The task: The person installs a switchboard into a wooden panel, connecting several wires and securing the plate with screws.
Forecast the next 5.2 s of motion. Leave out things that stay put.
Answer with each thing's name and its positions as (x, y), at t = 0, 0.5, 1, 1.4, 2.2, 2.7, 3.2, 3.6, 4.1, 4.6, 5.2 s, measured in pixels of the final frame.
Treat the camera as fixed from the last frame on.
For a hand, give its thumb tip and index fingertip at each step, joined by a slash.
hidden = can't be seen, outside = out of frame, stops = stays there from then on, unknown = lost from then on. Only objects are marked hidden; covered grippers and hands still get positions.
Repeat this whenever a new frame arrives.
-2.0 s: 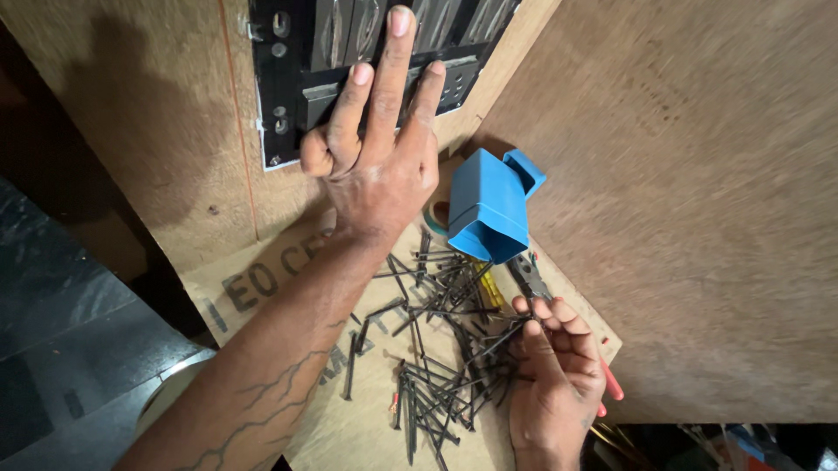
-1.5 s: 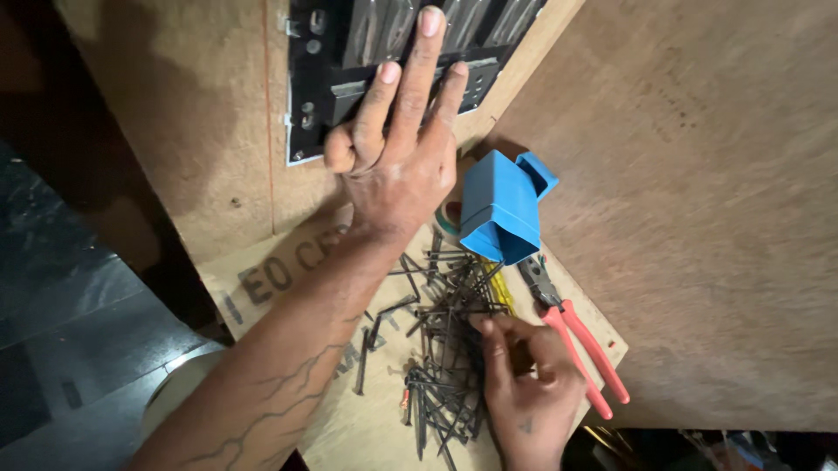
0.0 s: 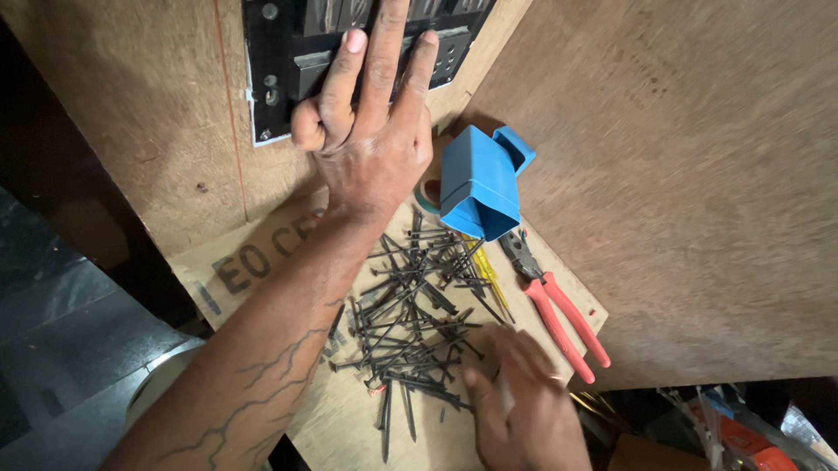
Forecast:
black switchboard plate: (360, 50) (366, 44) (369, 35) (368, 31) (381, 35) (402, 46) (408, 17) (422, 9) (397, 19) (438, 102) (431, 169)
blue plastic container: (478, 184) (478, 184) (477, 180) (514, 173) (502, 174) (488, 141) (516, 145) stops
bunch of black screws: (409, 321) (397, 313) (411, 308) (411, 308) (411, 308) (411, 308) (418, 317) (425, 320) (480, 315) (507, 317) (547, 323)
left hand: (396, 84)/(424, 43) (402, 80)/(423, 50) (400, 83)/(422, 50) (399, 80)/(419, 47) (430, 89)/(428, 91) (437, 111)/(454, 83) (430, 100)/(435, 66) (429, 102)/(436, 80) (406, 101)/(405, 89) (424, 171)/(464, 138) (416, 226)/(443, 181)
right hand: (475, 368)/(491, 325) (397, 320)/(406, 279) (532, 197)/(531, 177) (571, 160)/(573, 153) (544, 169)/(569, 152) (459, 186)/(555, 135) (373, 225)/(381, 200) (402, 272)/(391, 228) (394, 313)/(382, 277) (429, 308)/(434, 274) (448, 298)/(474, 262)

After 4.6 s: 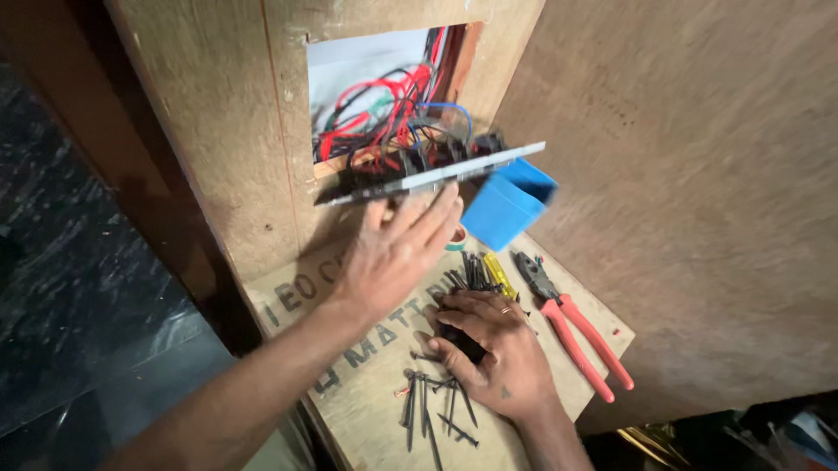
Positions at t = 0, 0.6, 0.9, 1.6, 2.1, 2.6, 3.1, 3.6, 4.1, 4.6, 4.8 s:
black switchboard plate: (429, 174) (411, 226) (419, 248) (417, 239) (404, 253) stops
blue plastic container: (508, 204) (508, 204) (508, 204) (466, 301) (358, 325) (385, 346) (404, 353) (417, 356) (412, 353) (403, 348) (402, 347)
bunch of black screws: (461, 334) (476, 331) (472, 358) (472, 358) (472, 358) (471, 326) (463, 329) (486, 299) (434, 294) (399, 305) (392, 315)
left hand: (425, 228)/(455, 200) (409, 271)/(424, 235) (402, 283)/(401, 282) (380, 307)/(389, 267) (382, 401)/(382, 281) (412, 416)/(406, 319) (442, 417)/(419, 324) (456, 430)/(419, 312) (453, 417)/(381, 267) (445, 396)/(368, 263) (444, 384)/(368, 269)
right hand: (433, 345)/(439, 314) (448, 335)/(473, 302) (542, 272)/(586, 253) (508, 319)/(527, 287) (408, 370)/(418, 301) (447, 346)/(497, 282) (445, 355)/(457, 292) (485, 322)/(492, 292) (462, 328)/(442, 288) (413, 343)/(398, 275) (418, 330)/(398, 264)

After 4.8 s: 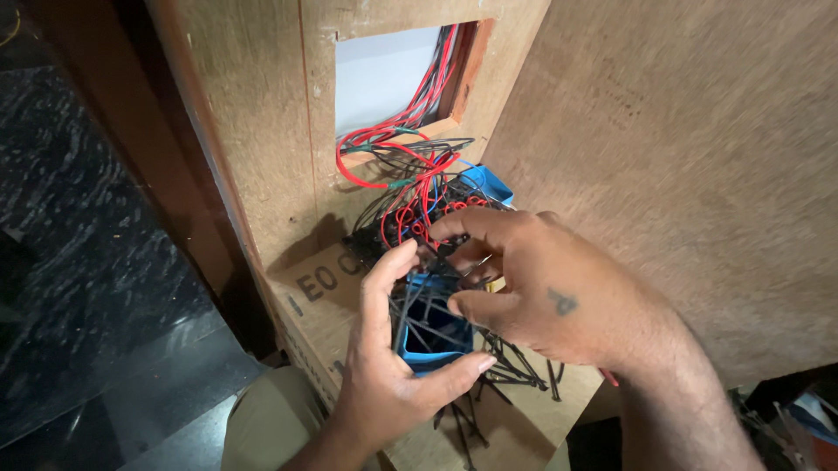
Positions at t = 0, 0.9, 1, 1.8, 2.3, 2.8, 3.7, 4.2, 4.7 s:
black switchboard plate: (422, 228) (422, 228) (422, 228) (422, 228) (422, 228) (422, 228) (471, 221) (479, 201) (484, 205)
blue plastic container: (436, 327) (428, 338) (430, 340) (441, 339) (451, 343) (446, 326) (437, 352) stops
bunch of black screws: (435, 290) (436, 305) (435, 307) (514, 362) stops
left hand: (483, 360)/(406, 248) (458, 345)/(426, 251) (460, 347)/(426, 251) (446, 351)/(453, 287) (423, 298)/(427, 227) (467, 314)/(460, 276) (424, 277)/(413, 234) (415, 213)/(400, 199) (416, 215)/(397, 198)
right hand: (458, 306)/(435, 243) (466, 306)/(432, 282) (461, 307)/(436, 280) (494, 303)/(490, 286) (496, 307)/(480, 277) (538, 288)/(539, 270) (511, 230)/(501, 223) (451, 292)/(442, 270) (402, 305)/(392, 288)

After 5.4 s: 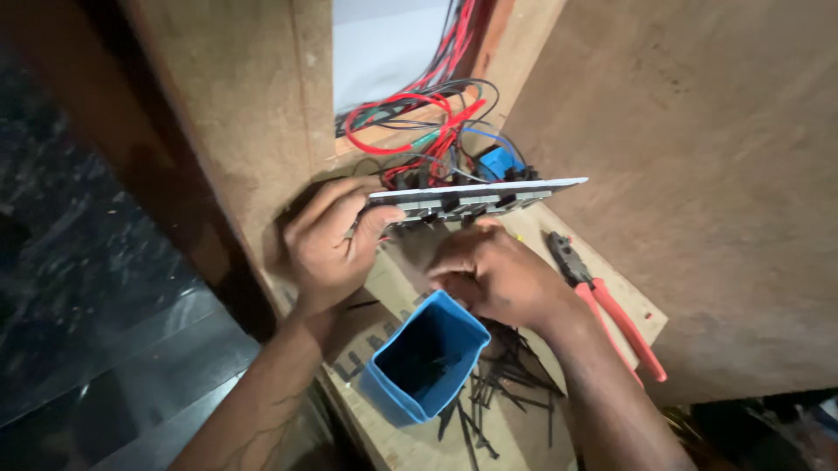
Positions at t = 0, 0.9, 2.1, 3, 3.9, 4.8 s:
bunch of black screws: (504, 373) (504, 371) (502, 345) (515, 325) (515, 325) (505, 323)
right hand: (441, 290)/(435, 280) (470, 295)/(449, 272) (497, 329)/(476, 296) (566, 440)/(565, 338) (470, 413)/(492, 325) (496, 284)/(508, 265)

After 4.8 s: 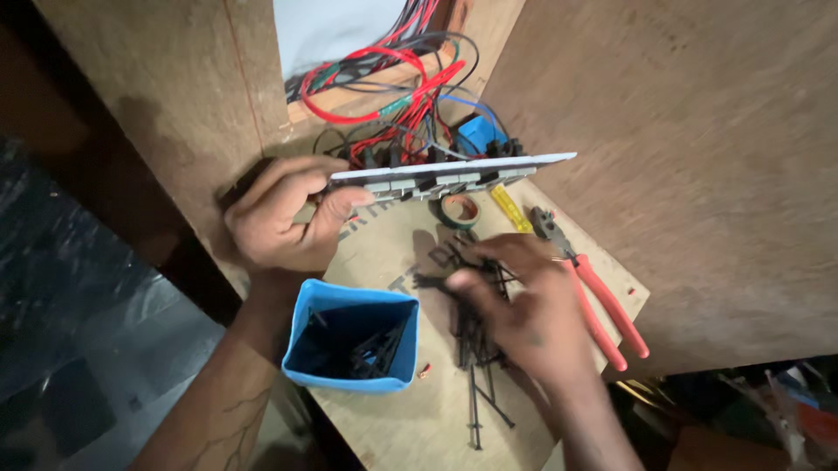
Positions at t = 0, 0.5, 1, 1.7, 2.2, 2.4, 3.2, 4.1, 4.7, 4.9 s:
bunch of black screws: (478, 307) (486, 315) (482, 297) (464, 287) (475, 285) (482, 280) (327, 309) (465, 323) (445, 309) (453, 306)
right hand: (471, 266)/(484, 246) (506, 325)/(527, 267) (466, 311)/(475, 258) (456, 315)/(473, 247) (471, 280)/(474, 262) (477, 274)/(479, 252) (328, 353)/(280, 297) (498, 433)/(508, 331) (419, 383)/(404, 350) (427, 316)/(422, 277)

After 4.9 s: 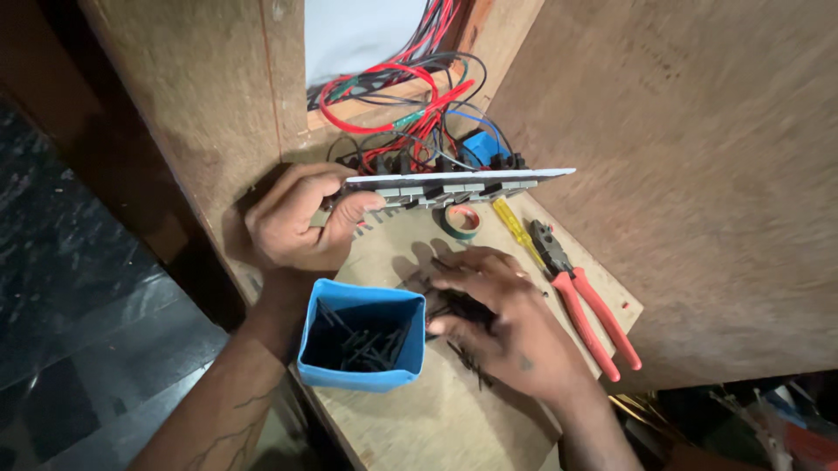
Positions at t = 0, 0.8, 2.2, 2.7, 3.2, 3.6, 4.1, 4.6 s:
bunch of black screws: (461, 311) (478, 321) (432, 262) (368, 338) stops
right hand: (437, 320)/(433, 283) (505, 388)/(474, 341) (453, 291)/(428, 256) (402, 317)/(386, 279) (475, 455)/(487, 368) (492, 389)/(500, 374) (482, 363)/(491, 337) (511, 373)/(517, 347)

